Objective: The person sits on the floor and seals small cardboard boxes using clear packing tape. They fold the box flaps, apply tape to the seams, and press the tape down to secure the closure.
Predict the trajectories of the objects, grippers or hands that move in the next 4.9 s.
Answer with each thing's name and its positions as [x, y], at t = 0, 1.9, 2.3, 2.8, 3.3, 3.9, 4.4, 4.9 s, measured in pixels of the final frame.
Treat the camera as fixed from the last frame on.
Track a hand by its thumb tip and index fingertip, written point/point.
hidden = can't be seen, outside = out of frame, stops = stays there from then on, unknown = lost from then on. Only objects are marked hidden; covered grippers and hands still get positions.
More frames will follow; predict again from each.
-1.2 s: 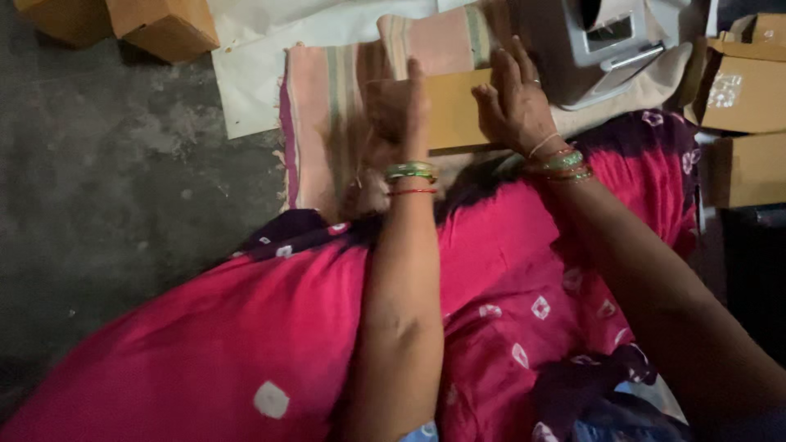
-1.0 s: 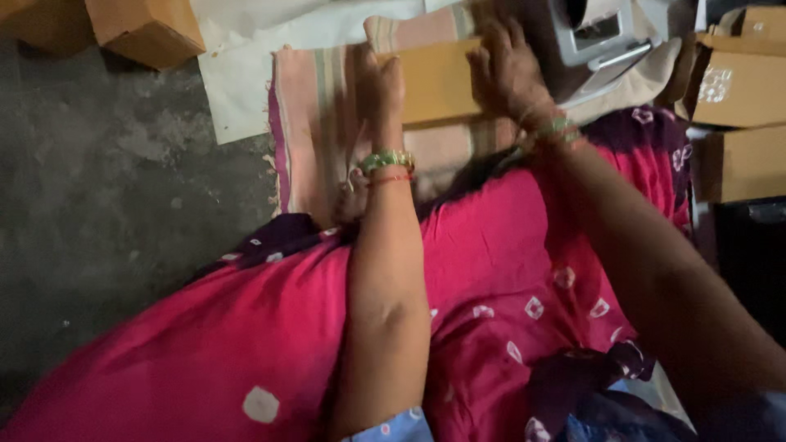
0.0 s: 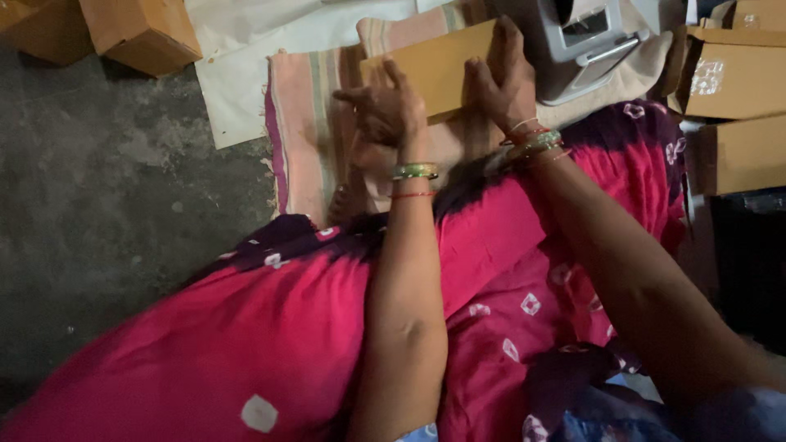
small brown cardboard box with end flaps: [739, 76] hidden [414, 48] [413, 59] [443, 72] [449, 77] stops
left hand: [394, 62]/[339, 100] [415, 33]/[412, 25] [396, 51]/[376, 54] [381, 62]/[371, 66] [435, 37]/[413, 44] [429, 47]/[420, 84] [438, 43]/[432, 60] [440, 43]/[433, 59]

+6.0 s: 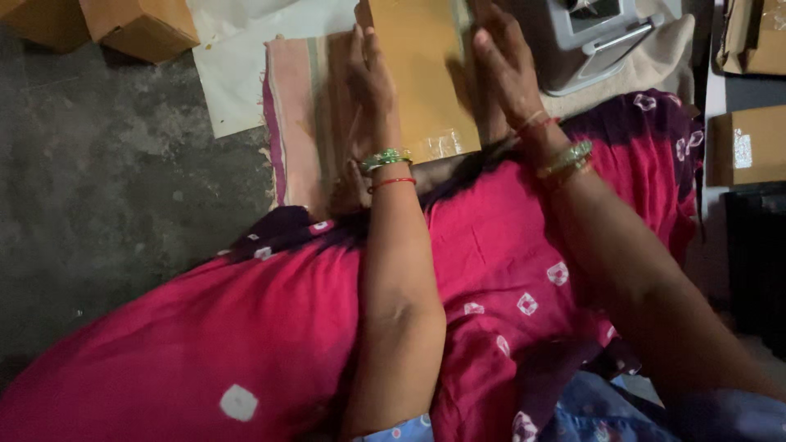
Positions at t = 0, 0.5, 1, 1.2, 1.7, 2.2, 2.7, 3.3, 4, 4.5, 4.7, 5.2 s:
small brown cardboard box with end flaps: [425, 71] [428, 71] [421, 53] [423, 56] [424, 68] [431, 74] [434, 83] [444, 89] [443, 97] [429, 105] [428, 101] [434, 102]
left hand: [368, 31]/[361, 22] [382, 45]/[371, 16] [396, 42]/[373, 18] [397, 38]/[369, 15] [402, 40]/[376, 19] [415, 35]/[389, 20] [415, 24]/outside [401, 3]/[404, 7] [423, 35]/[413, 3] [404, 37]/[395, 18] [395, 22]/[393, 20] [425, 26]/[409, 14]
right hand: [478, 38]/[482, 8] [420, 38]/outside outside outside [461, 1]/outside [447, 18]/outside [449, 24]/outside outside [460, 13]/[462, 1] [443, 30]/[447, 13] [443, 28]/[439, 15] [446, 24]/[442, 13]

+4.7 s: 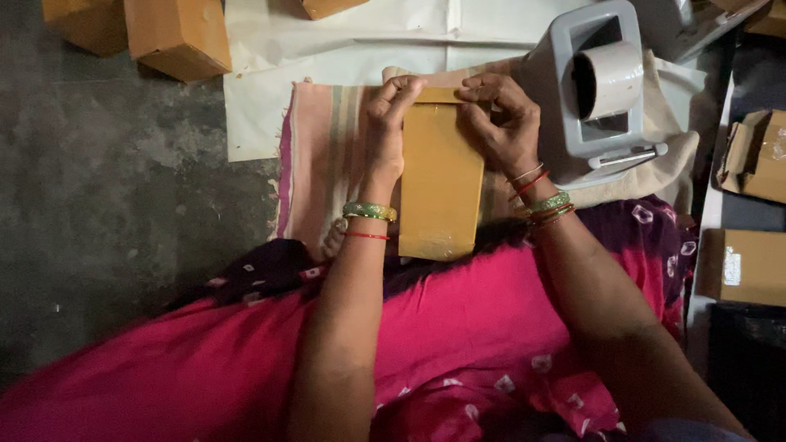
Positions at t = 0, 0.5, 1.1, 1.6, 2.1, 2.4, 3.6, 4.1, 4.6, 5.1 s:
small brown cardboard box with end flaps: [441, 169] [446, 174] [458, 165] [463, 157] [464, 153] [463, 154] [511, 162] [511, 163] [501, 170] [494, 171]
strip of clear tape: hidden hidden hidden hidden [647, 159] [636, 164] [508, 100] [529, 105] [507, 101] [503, 102]
left hand: [423, 92]/[422, 89] [450, 104]/[437, 89] [454, 92]/[443, 78] [447, 83]/[435, 67] [444, 82]/[434, 66] [444, 81]/[433, 64] [492, 95]/[502, 58] [495, 98]/[505, 69] [504, 112]/[506, 69] [487, 91]/[492, 70]
right hand: [467, 107]/[465, 96] [470, 107]/[468, 96] [640, 125]/[661, 122] [663, 140]/[656, 137] [659, 165]/[662, 172] [635, 180]/[641, 178] [518, 104]/[531, 94] [521, 114]/[628, 68] [511, 84]/[559, 61] [487, 113]/[555, 56]

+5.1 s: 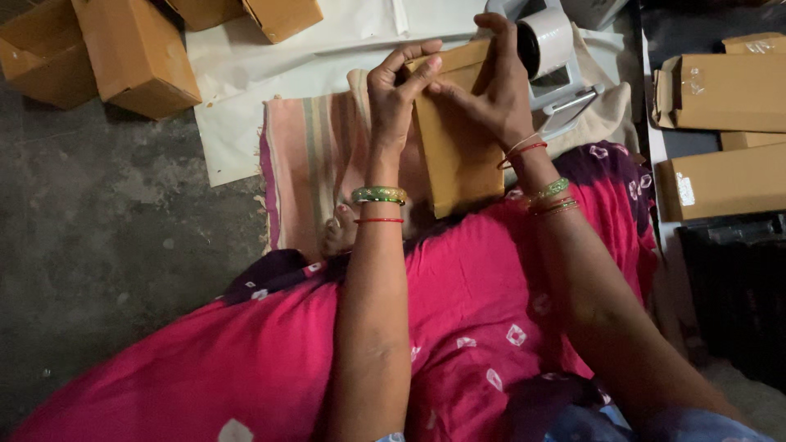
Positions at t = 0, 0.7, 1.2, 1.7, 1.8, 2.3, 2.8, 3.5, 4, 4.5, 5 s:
small brown cardboard box with end flaps: [458, 130] [444, 110] [444, 131] [437, 82] [438, 80] [420, 98] [420, 93] [420, 98] stops
left hand: [437, 63]/[437, 48] [383, 51]/[378, 38] [379, 87]/[369, 94] [380, 41]/[381, 16] [379, 36]/[371, 17] [372, 39]/[382, 41] [378, 42]/[368, 24] [417, 49]/[396, 47] [424, 59]/[403, 44] [417, 61]/[396, 47] [415, 60]/[394, 46]
right hand: [442, 78]/[484, 19] [474, 68]/[468, 30] [475, 147]/[461, 80] [460, 97]/[471, 58] [463, 89]/[502, 27] [456, 76]/[456, 48] [455, 62]/[480, 14] [446, 61]/[452, 42] [448, 66]/[452, 49] [576, 68]/[602, 69] [602, 93]/[583, 88]

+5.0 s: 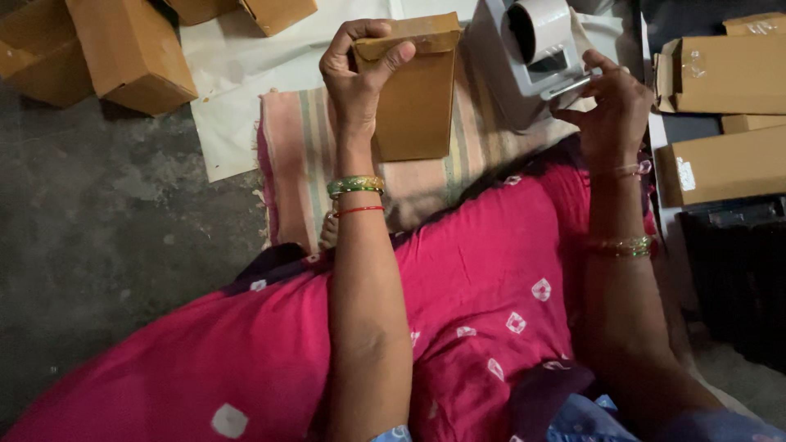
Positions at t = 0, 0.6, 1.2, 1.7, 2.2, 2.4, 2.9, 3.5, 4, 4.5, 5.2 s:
small brown cardboard box with end flaps: [411, 88] [413, 89] [412, 89] [418, 87] [423, 90] [421, 91] [422, 91] [421, 93] [426, 97] stops
strip of clear tape: hidden [569, 102] [564, 97] [571, 97] [415, 51] [414, 56] [433, 47] [433, 45] [422, 43] hidden hidden
left hand: [409, 50]/[388, 36] [409, 48]/[386, 35] [408, 50]/[388, 40] [402, 47]/[389, 32] [408, 50]/[401, 34] [406, 52]/[401, 37] [405, 53]/[399, 40] [408, 47]/[398, 39] [404, 48]/[404, 43] [391, 42]/[399, 21] [430, 64]/[412, 39]
right hand: [601, 78]/[582, 74] [568, 113]/[570, 106] [587, 101]/[594, 108] [576, 86]/[579, 73] [422, 62]/[427, 44] [421, 60]/[447, 32] [425, 57]/[477, 24] [436, 66]/outside [444, 45]/[457, 18] [430, 64]/[419, 38] [439, 65]/[436, 36]

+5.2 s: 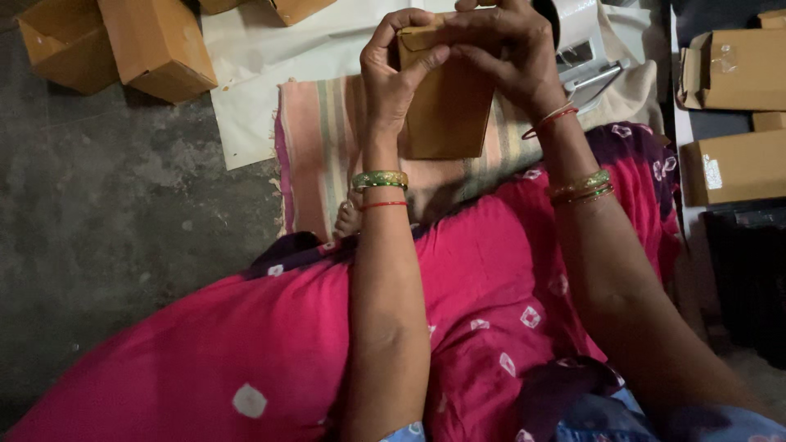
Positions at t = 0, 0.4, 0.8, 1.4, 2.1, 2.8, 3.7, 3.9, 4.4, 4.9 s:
small brown cardboard box with end flaps: [447, 88] [448, 87] [449, 86] [449, 88] [440, 73] [442, 110] [438, 105] [436, 110] [421, 111] [435, 100]
left hand: [450, 50]/[432, 23] [449, 50]/[432, 23] [449, 59]/[429, 9] [411, 14]/[428, 17] [372, 52]/[379, 55] [423, 137]/[420, 151] [487, 82]/[408, 66] [481, 93]/[386, 89] [382, 57]/[347, 57] [422, 90]/[394, 61]
right hand: [459, 51]/[457, 20] [462, 52]/[456, 18] [465, 59]/[460, 19] [465, 30]/[456, 18] [465, 83]/[481, 47] [467, 99]/[463, 86] [441, 141]/[464, 88] [453, 154]/[481, 95] [475, 145]/[474, 114] [467, 123]/[493, 86]

